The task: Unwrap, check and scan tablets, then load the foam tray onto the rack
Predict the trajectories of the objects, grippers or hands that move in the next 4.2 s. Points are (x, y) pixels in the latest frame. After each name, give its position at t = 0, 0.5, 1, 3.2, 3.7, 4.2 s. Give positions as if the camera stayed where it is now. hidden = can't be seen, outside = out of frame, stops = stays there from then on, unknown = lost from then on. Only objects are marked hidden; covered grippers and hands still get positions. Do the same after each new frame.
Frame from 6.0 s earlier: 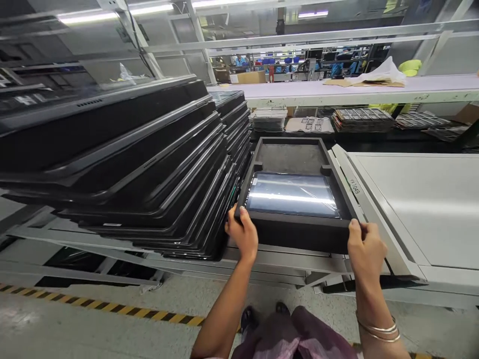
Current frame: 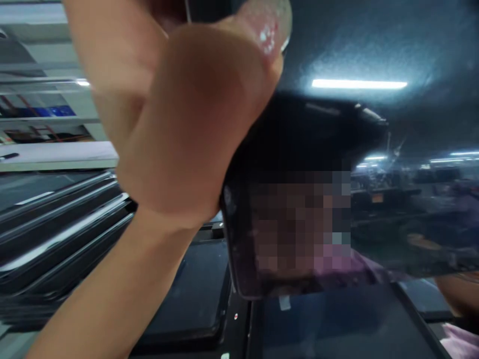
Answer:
black tablet with barcode label: hidden (357, 124) (330, 182) hidden hidden (363, 238)

